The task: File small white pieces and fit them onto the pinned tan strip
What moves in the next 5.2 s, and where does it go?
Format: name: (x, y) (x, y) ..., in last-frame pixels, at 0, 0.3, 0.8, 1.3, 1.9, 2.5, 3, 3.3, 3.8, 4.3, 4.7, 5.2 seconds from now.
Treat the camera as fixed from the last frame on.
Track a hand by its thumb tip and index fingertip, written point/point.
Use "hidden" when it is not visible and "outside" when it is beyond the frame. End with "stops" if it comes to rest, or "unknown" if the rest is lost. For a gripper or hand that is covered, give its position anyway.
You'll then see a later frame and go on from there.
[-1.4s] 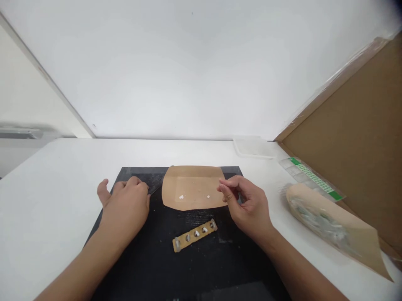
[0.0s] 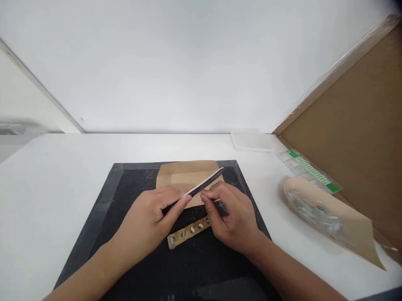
small translucent nail tip: (202, 192) (202, 189) (200, 193) (203, 180) (196, 184) (196, 183) (195, 182) (197, 178) (200, 177) (194, 187) (198, 178) (195, 183)
left hand: (189, 198)/(189, 212) (190, 201)/(188, 219) (193, 198)/(202, 203) (191, 196)/(196, 202) (187, 195)/(191, 208) (187, 194)/(188, 211) (186, 197)/(183, 215) stops
right hand: (207, 197)/(207, 203) (207, 195)/(206, 201) (205, 197)/(206, 204) (207, 184)/(208, 192) (200, 184)/(206, 197) (200, 183)/(207, 195) (200, 183)/(206, 198) (200, 183)/(206, 196) (203, 181)/(209, 193) (199, 184)/(206, 198) (200, 182)/(206, 195) (201, 181)/(207, 194)

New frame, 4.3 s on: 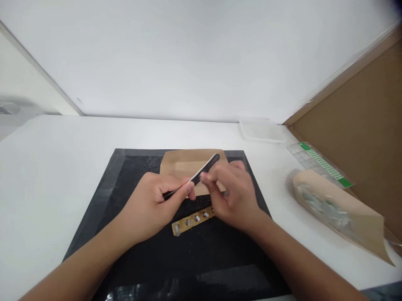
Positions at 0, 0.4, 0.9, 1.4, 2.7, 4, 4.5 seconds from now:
black curved nail file: (194, 180) (194, 177) (195, 179) (192, 169) (191, 164) (198, 165) (198, 175)
small translucent nail tip: (202, 175) (207, 165) (203, 171) (205, 174) (211, 178) (205, 186) (205, 177)
left hand: (195, 184)/(190, 202) (193, 184)/(190, 201) (194, 183)/(191, 201) (190, 177)/(188, 191) (187, 173)/(191, 149) (200, 184)/(206, 189) (197, 183)/(207, 168)
right hand: (208, 172)/(215, 187) (209, 170)/(215, 184) (210, 170)/(217, 183) (209, 172)/(212, 176) (214, 181)/(220, 179) (207, 191)/(208, 190) (211, 177)/(209, 181)

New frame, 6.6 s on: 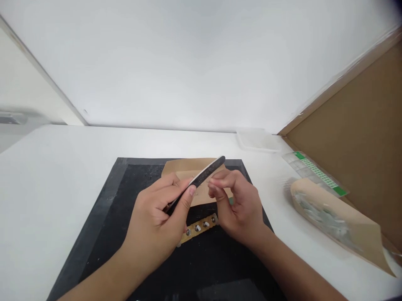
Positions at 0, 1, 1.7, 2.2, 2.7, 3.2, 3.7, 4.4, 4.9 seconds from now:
black curved nail file: (195, 182) (197, 184) (199, 186) (200, 186) (198, 188) (196, 186) (198, 189) (199, 187) (200, 189)
small translucent nail tip: (209, 182) (206, 178) (206, 181) (212, 174) (208, 178) (200, 187) (207, 180) (212, 185) (210, 183)
left hand: (193, 189)/(199, 204) (195, 191)/(199, 210) (195, 194)/(203, 203) (196, 192)/(199, 215) (197, 194)/(202, 211) (195, 193)/(202, 202) (195, 195)/(207, 195) (196, 194)/(207, 191) (195, 198)/(208, 192)

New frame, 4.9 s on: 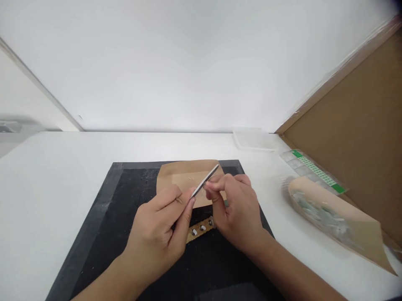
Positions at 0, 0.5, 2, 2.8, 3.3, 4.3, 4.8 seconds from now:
black curved nail file: (194, 193) (190, 193) (192, 190) (193, 192) (193, 192) (175, 174) (134, 167)
left hand: (189, 202)/(202, 195) (186, 200)/(199, 195) (188, 198)/(200, 197) (188, 198)/(196, 204) (190, 198)/(200, 202) (173, 183)/(178, 175) (139, 167)/(138, 163)
right hand: (212, 186)/(211, 195) (206, 187)/(206, 197) (205, 187)/(204, 197) (205, 184)/(205, 194) (206, 184)/(206, 196) (208, 183)/(207, 192) (213, 188)/(210, 174)

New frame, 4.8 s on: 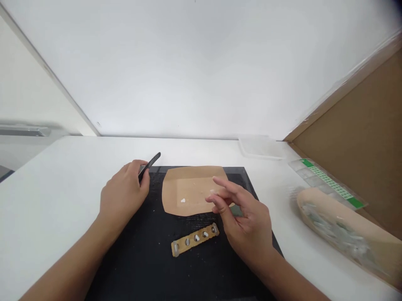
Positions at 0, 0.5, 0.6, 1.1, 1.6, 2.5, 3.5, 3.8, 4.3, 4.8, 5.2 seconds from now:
black curved nail file: (143, 171) (155, 178) stops
small translucent nail tip: (207, 198) (204, 204) (205, 205) (199, 218) (201, 217) (200, 211) (194, 246) (194, 244) (202, 219) (199, 222) (198, 215)
left hand: (147, 170)/(146, 166) (150, 185)/(153, 175) (151, 186)/(154, 177) (191, 219)/(206, 212) (193, 217)/(201, 217) (190, 206)/(199, 215) (198, 243)/(188, 260) (200, 237)/(190, 262) (196, 226)/(204, 227) (197, 223)/(196, 224) (192, 210)/(195, 214)
right hand: (216, 194)/(213, 180) (209, 198)/(210, 200) (209, 197)/(211, 200) (197, 212)/(204, 220) (196, 213)/(206, 223) (198, 210)/(204, 221) (188, 244)/(202, 251) (190, 245)/(204, 249) (200, 220)/(208, 230) (196, 222)/(205, 229) (197, 212)/(203, 221)

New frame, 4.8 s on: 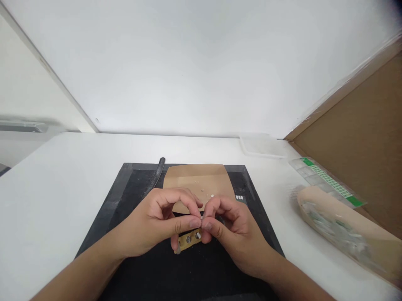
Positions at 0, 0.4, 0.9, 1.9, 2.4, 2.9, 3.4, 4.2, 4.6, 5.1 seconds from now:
small translucent nail tip: (202, 220) (201, 212) (201, 215) (213, 202) (211, 205) (206, 221) (206, 237) (203, 240) (204, 238) (209, 233)
left hand: (200, 221)/(199, 222) (195, 208)/(198, 212) (189, 196)/(198, 200) (180, 192)/(189, 184) (173, 192)/(194, 193) (194, 217)/(207, 204) (200, 225)/(209, 215) (202, 229)/(202, 221) (203, 236)/(202, 231) (205, 239)/(202, 220)
right hand: (199, 220)/(208, 227) (200, 210)/(205, 219) (199, 211)/(208, 220) (216, 202)/(218, 206) (213, 207)/(217, 212) (207, 223)/(217, 231) (195, 263)/(212, 247) (197, 265)/(211, 236) (195, 255)/(210, 233) (196, 247)/(204, 232)

